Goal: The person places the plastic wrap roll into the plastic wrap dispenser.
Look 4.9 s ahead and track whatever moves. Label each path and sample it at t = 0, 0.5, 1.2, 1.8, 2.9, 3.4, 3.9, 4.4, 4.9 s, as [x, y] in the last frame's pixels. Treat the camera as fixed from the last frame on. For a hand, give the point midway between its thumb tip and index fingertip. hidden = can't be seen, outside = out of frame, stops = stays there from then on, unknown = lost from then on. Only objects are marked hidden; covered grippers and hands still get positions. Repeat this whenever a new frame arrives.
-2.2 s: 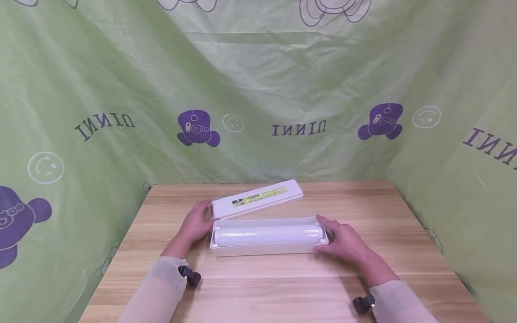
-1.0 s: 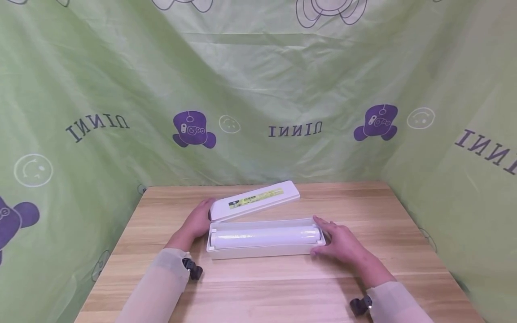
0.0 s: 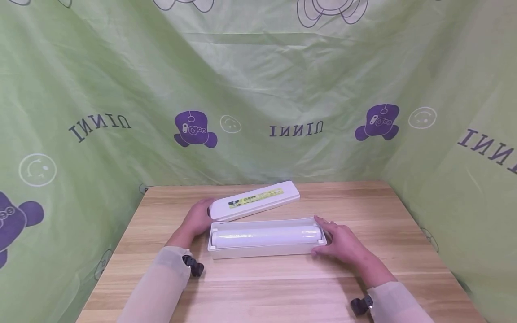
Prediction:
white dispenser lid with yellow-green label: [254, 199] [254, 200] [252, 194] [250, 191] [255, 194] [257, 196] [261, 198] [265, 202] [267, 206]
right hand: [314, 234] [314, 235] [314, 235] [314, 235] [315, 234] [315, 227] [311, 207] [309, 200] [309, 202]

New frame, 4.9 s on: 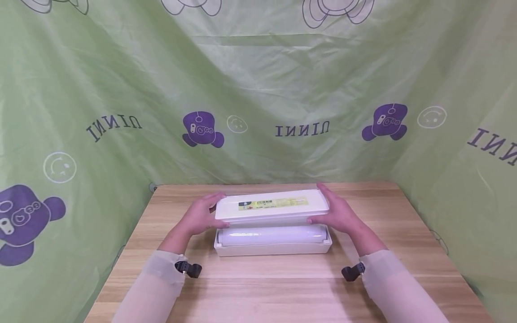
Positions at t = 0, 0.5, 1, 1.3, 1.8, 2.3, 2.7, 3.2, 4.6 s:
white dispenser lid with yellow-green label: [272, 205] [273, 208] [274, 211] [275, 212] [274, 216] [274, 219] [273, 222] [274, 224] [273, 226]
left hand: [226, 210] [227, 214] [228, 215] [228, 217] [227, 220] [227, 224] [227, 227] [227, 230] [227, 235]
right hand: [314, 202] [314, 207] [315, 210] [316, 212] [316, 216] [317, 220] [317, 223] [316, 225] [316, 231]

